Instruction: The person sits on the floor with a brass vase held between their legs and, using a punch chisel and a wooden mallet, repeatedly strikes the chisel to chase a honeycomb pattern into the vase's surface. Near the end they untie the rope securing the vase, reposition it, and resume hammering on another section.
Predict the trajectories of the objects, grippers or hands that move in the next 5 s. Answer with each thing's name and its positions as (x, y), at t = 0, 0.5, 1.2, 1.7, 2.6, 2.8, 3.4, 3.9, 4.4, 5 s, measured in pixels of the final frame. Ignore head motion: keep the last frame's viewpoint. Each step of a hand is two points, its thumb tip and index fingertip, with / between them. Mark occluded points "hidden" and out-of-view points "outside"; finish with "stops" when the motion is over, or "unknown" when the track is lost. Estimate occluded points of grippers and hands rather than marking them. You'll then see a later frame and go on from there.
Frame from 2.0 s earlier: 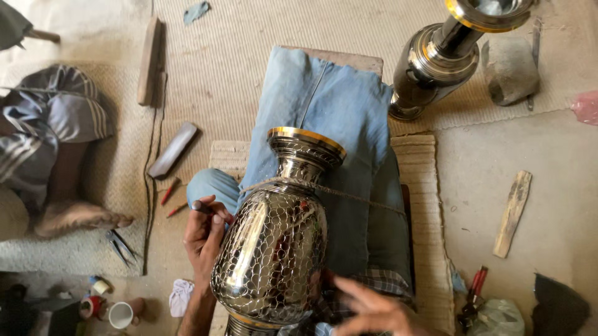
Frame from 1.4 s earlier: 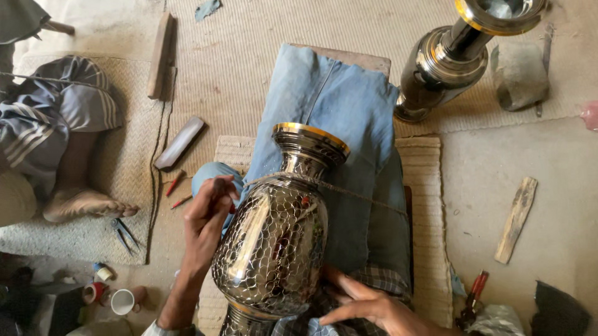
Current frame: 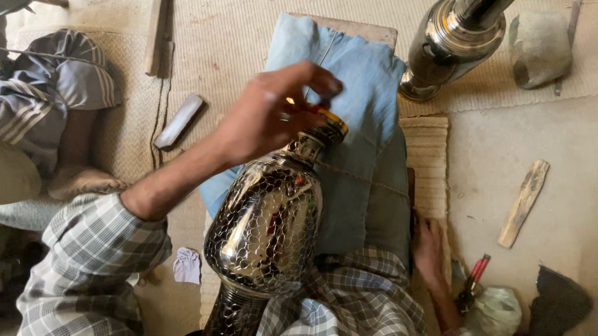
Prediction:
red-banded punch chisel: (322, 99) (352, 111) (387, 127) (375, 141) (370, 142) (371, 138) (369, 116) (360, 110) (365, 120) (372, 133)
dark wooden mallet stick: (411, 207) (416, 208) (479, 194) (442, 193) (435, 176) (425, 172) (428, 142) (469, 131) (468, 145) (418, 163)
right hand: (407, 216)/(412, 192) (408, 215)/(418, 191) (427, 251)/(436, 215) (384, 219)/(409, 206) (390, 194)/(436, 176) (388, 196)/(431, 174) (416, 180)/(451, 149) (439, 171)/(474, 139) (427, 180)/(480, 147) (404, 192)/(434, 176)

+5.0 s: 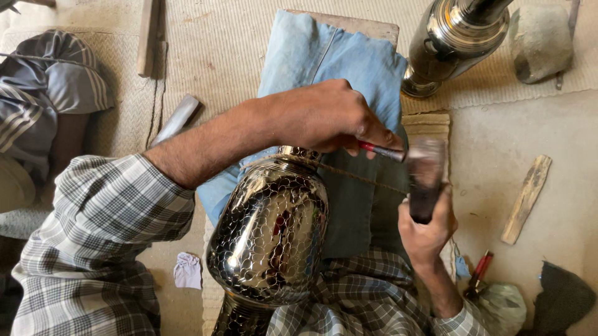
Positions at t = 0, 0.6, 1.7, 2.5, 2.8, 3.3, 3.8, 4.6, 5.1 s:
red-banded punch chisel: (379, 150) (380, 143) (364, 108) (354, 105) (328, 101) (331, 104) (328, 113) (356, 133) (358, 119)
dark wooden mallet stick: (425, 180) (455, 185) (513, 128) (495, 94) (499, 70) (523, 78) (419, 122) (476, 171) (453, 157)
left hand: (362, 153)/(407, 146) (361, 148)/(407, 145) (352, 122)/(384, 94) (338, 121)/(362, 88) (326, 115)/(339, 87) (323, 116)/(333, 88) (324, 116)/(336, 95) (338, 135)/(382, 128) (340, 130)/(386, 117)
right hand: (408, 203)/(439, 190) (409, 202)/(468, 186) (452, 171)/(506, 140) (447, 150)/(470, 104) (470, 138)/(531, 78) (477, 143)/(479, 116) (474, 149)/(467, 105) (423, 180)/(450, 169) (416, 184)/(467, 156)

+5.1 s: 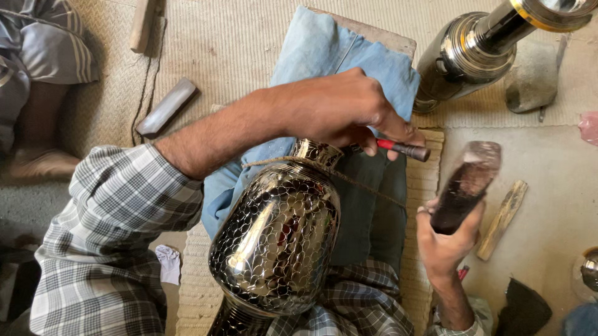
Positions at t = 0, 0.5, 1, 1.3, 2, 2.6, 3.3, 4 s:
red-banded punch chisel: (398, 147) (397, 153) (394, 143) (389, 132) (358, 111) (366, 119) (383, 136) (381, 141)
dark wooden mallet stick: (464, 189) (479, 201) (502, 180) (455, 154) (467, 115) (483, 121) (456, 162) (464, 174)
left hand: (375, 154)/(429, 151) (373, 158)/(428, 155) (376, 151)/(419, 136) (367, 133)/(411, 115) (351, 126)/(365, 96) (358, 128)/(374, 108) (361, 143)/(402, 130) (363, 145)/(402, 138)
right hand: (424, 209)/(480, 190) (438, 204)/(473, 192) (448, 200)/(513, 177) (456, 192)/(488, 159) (496, 160)/(506, 98) (495, 169)/(533, 107) (453, 192)/(486, 165) (462, 189)/(494, 174)

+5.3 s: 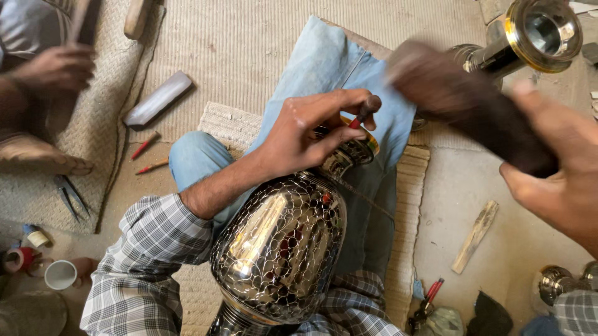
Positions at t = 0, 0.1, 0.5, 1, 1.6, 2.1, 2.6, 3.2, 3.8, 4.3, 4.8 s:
red-banded punch chisel: (363, 115) (362, 115) (365, 121) (383, 146) (388, 142) (386, 143) (370, 127) (346, 109) (341, 114) (352, 140) (271, 103)
dark wooden mallet stick: (472, 109) (511, 86) (474, 122) (487, 159) (492, 168) (527, 175) (451, 138) (457, 85) (440, 103) (443, 153) (448, 213)
left hand: (362, 133)/(377, 96) (362, 132)/(373, 96) (363, 140)/(377, 104) (373, 148)/(406, 135) (372, 152)/(412, 134) (369, 150)/(408, 132) (359, 136)/(388, 111) (348, 128)/(360, 86) (344, 130)/(352, 94) (341, 143)/(372, 128) (265, 124)/(277, 89)
right hand: (502, 168)/(507, 92) (506, 161)/(532, 83) (510, 170)/(527, 115) (485, 187)/(536, 158) (480, 193)/(528, 177) (477, 187)/(498, 172) (486, 168)/(512, 135) (501, 145)/(506, 63) (512, 142)/(489, 75) (480, 184)/(496, 139) (399, 254)/(403, 236)

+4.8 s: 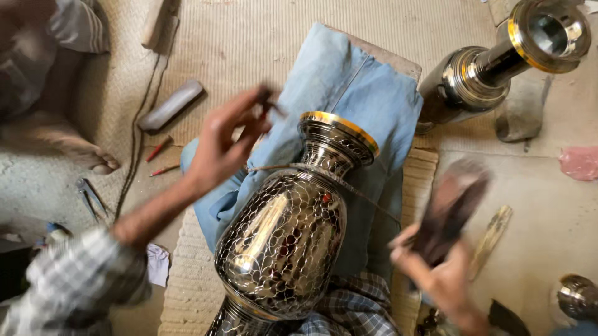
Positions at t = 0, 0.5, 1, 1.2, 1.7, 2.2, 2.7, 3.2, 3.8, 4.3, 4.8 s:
red-banded punch chisel: (271, 105) (244, 168) (263, 161) (262, 160) (284, 160) (421, 148) (425, 177) (423, 185) (421, 176) (419, 155) (409, 156)
dark wooden mallet stick: (448, 213) (364, 277) (361, 267) (364, 264) (361, 246) (462, 253) (460, 238) (490, 256) (471, 224) (538, 187) (549, 199)
left hand: (266, 125)/(276, 92) (254, 178)/(253, 155) (270, 175)/(280, 151) (270, 176)/(277, 148) (286, 167)/(297, 148) (406, 155)/(438, 142) (402, 181)/(458, 176) (404, 186)/(448, 192) (400, 179)/(446, 180) (396, 165)/(439, 145) (387, 165)/(423, 146)
right hand: (399, 253)/(403, 236) outside/(361, 270) (366, 332)/(353, 263) (371, 333)/(355, 264) (367, 313)/(358, 259) (398, 246)/(409, 247) (400, 249)/(423, 242) (427, 250)/(486, 251) (419, 232)/(448, 224) (471, 223)/(542, 199) (480, 220)/(558, 198)

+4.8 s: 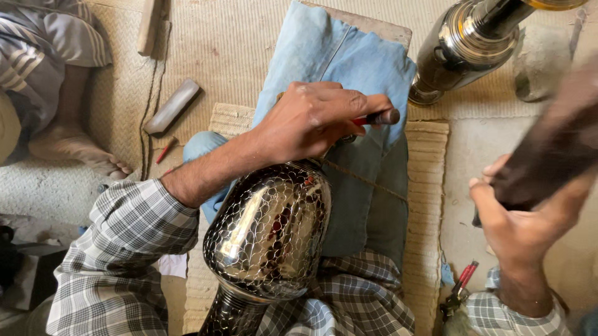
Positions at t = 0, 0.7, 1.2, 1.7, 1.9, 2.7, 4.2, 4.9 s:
red-banded punch chisel: (375, 119) (380, 134) (383, 146) (386, 144) (384, 143) (366, 106) (366, 152) (361, 156)
dark wooden mallet stick: (549, 149) (497, 170) (429, 181) (509, 222) (456, 185) (477, 127) (437, 177) (482, 216)
left hand: (356, 131)/(386, 104) (363, 139)/(402, 121) (366, 146)/(411, 142) (365, 148)/(413, 148) (362, 147)/(410, 143) (353, 119)/(382, 88) (348, 156)/(387, 149) (342, 165)/(386, 154)
right hand: (475, 182)/(558, 146) (444, 191)/(493, 173) (409, 205)/(445, 187) (434, 203)/(501, 208) (425, 198)/(467, 187) (463, 165)/(519, 126) (419, 197)/(453, 180) (427, 204)/(495, 199)

